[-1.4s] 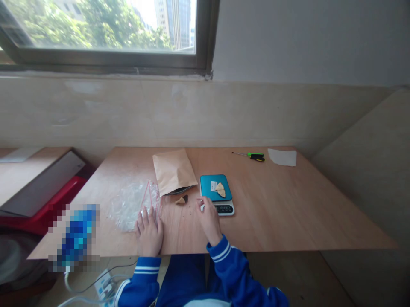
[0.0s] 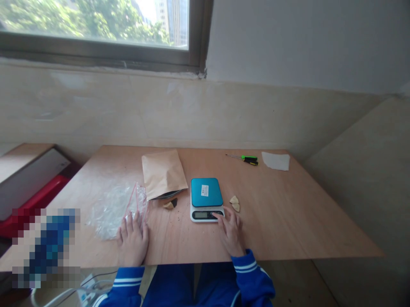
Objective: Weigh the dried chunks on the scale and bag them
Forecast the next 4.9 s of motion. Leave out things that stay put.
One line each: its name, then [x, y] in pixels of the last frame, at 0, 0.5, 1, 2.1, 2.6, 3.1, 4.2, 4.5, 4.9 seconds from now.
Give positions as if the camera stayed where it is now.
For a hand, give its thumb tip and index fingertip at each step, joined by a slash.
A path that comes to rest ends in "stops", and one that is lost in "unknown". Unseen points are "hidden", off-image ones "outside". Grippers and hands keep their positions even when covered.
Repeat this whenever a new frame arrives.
pale cream dried chunk: [234, 203] [234, 203] [234, 202] [233, 205] [209, 187] [211, 190] stops
tan and brown dried chunk: [170, 205] [170, 205] [170, 205] [170, 205] [170, 205] [168, 205] [200, 196] stops
left hand: [144, 225]/[136, 212] [144, 224]/[136, 213] [143, 224]/[136, 213] [144, 224]/[136, 212] [143, 224]/[137, 212] [143, 224]/[137, 212] [143, 224]/[136, 212] [139, 220]/[136, 214] [160, 198]/[159, 186]
right hand: [219, 219]/[213, 213] [214, 215]/[212, 216] [234, 211]/[233, 201] [234, 210]/[232, 207] [211, 192]/[207, 190] [171, 219]/[168, 203] [208, 203]/[197, 194] [212, 215]/[201, 211] [195, 233]/[180, 234]

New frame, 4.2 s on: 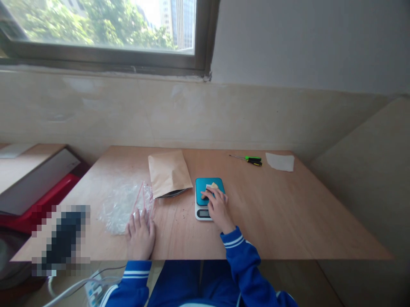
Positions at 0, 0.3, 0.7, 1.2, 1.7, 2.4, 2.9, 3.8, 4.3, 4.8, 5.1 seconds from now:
dark curled chunk with tan edge: hidden hidden hidden hidden hidden hidden [177, 203] [213, 200] stops
left hand: [150, 221]/[143, 210] [146, 217]/[143, 211] [166, 196]/[164, 185] [164, 196]/[168, 190] [161, 198]/[165, 190] stops
right hand: [212, 201]/[201, 193] [216, 213]/[205, 209] [200, 230]/[186, 231] [178, 219]/[169, 202] [175, 208]/[169, 194] [174, 204]/[169, 198] [181, 207]/[175, 202] [216, 204]/[212, 200] [169, 211]/[166, 199] [180, 207]/[175, 200] [184, 204]/[181, 196]

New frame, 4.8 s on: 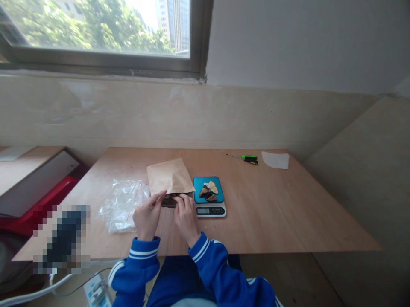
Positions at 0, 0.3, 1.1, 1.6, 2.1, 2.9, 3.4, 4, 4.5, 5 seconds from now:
black and orange dried chunk: hidden [180, 200] [179, 200] [202, 177] [198, 184] stops
long dark dried chunk: hidden hidden hidden hidden hidden hidden hidden [173, 202] [173, 201] [211, 186]
right hand: [178, 205]/[173, 198] [182, 202]/[179, 195] [179, 202]/[178, 201] [207, 177]/[205, 177] [201, 180]/[202, 181] [167, 212]/[161, 202] [174, 205]/[171, 198] [175, 204]/[171, 200] [178, 203]/[174, 199] [214, 189]/[214, 184]

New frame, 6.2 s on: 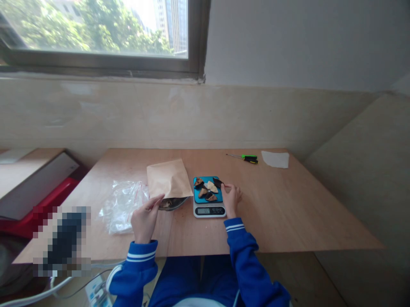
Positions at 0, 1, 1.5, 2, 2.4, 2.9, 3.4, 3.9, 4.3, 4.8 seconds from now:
dark curled chunk with tan edge: [211, 197] [211, 197] [211, 197] [212, 196] [217, 196] [239, 206] stops
left hand: [159, 201]/[161, 196] [157, 198]/[159, 194] [144, 208]/[144, 199] [147, 215]/[143, 204] [147, 214]/[141, 205] [146, 212]/[144, 203] [142, 210]/[139, 204] [135, 211]/[136, 209] [148, 205]/[143, 197] [155, 195]/[160, 190]
right hand: [223, 183]/[224, 187] [234, 194]/[232, 194] [226, 195]/[224, 194] [211, 196]/[211, 191] [217, 197]/[215, 199] [238, 206]/[236, 205] [227, 200]/[223, 199] [186, 227]/[180, 230] [190, 225]/[184, 227] [192, 224]/[186, 225]

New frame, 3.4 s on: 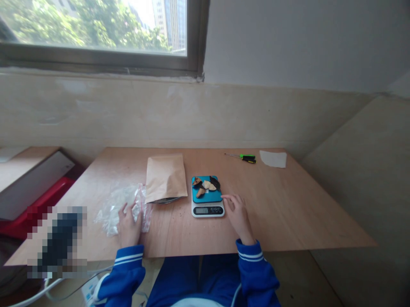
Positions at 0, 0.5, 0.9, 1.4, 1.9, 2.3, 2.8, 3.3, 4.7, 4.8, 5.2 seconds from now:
small dark dried chunk: hidden hidden hidden hidden hidden [177, 195] [204, 190] [215, 194] stops
clear zip bag with red seal: [131, 209] [132, 209] [130, 210] hidden hidden hidden hidden hidden [143, 194] [155, 198] [166, 199]
left hand: [140, 210]/[136, 204] [132, 210]/[134, 208] [146, 205]/[140, 196] [153, 194]/[158, 189] [159, 188]/[160, 182] [162, 190]/[164, 185] [160, 190]/[161, 185] [163, 200]/[165, 195] [158, 205]/[153, 211] [168, 208]/[164, 213] [174, 211]/[172, 213]
right hand: [226, 199]/[221, 198] [184, 226]/[178, 229] [188, 224]/[182, 227] [190, 224]/[184, 225] [182, 200]/[172, 192] [177, 194]/[180, 195] [208, 192]/[207, 195] [217, 196]/[219, 195] [168, 210]/[167, 201] [170, 206]/[168, 201] [181, 201]/[181, 206]

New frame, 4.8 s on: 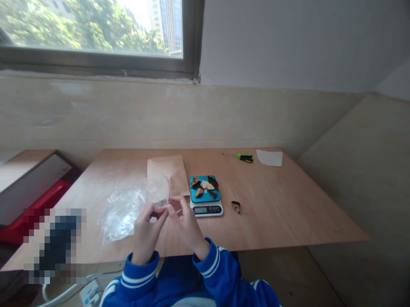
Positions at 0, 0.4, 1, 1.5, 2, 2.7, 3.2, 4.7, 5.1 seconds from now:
pale cream dried chunk: [208, 185] [208, 185] [208, 185] [206, 186] [210, 181] [185, 206] [177, 204] hidden hidden
tan and brown dried chunk: [199, 193] [199, 193] [199, 193] [199, 193] [199, 193] [199, 193] [198, 194] [177, 203] hidden
black and orange dried chunk: [195, 183] [195, 183] [195, 183] [195, 183] [195, 183] [195, 183] [195, 185] [178, 207] hidden
long dark dried chunk: [213, 182] [213, 182] [213, 182] [212, 182] [213, 185] [197, 196] [178, 211] hidden hidden
clear zip bag with red seal: [154, 198] [164, 199] [168, 203] [174, 205] [175, 206] [178, 210] [177, 210] [176, 214] [171, 212]
left hand: [167, 207]/[164, 213] [173, 211]/[171, 213] [161, 206]/[157, 217] [173, 204]/[173, 205] [170, 203]/[169, 209] [176, 204]/[175, 210] [171, 206]/[168, 215] [168, 210]/[164, 220] [153, 213]/[149, 223]
right hand: [169, 206]/[167, 201] [180, 201]/[180, 206] [206, 197]/[204, 186] [211, 189]/[205, 184] [214, 184]/[211, 181] [184, 203]/[182, 197] [194, 199]/[193, 181] [181, 208]/[180, 205] [184, 223]/[191, 196]

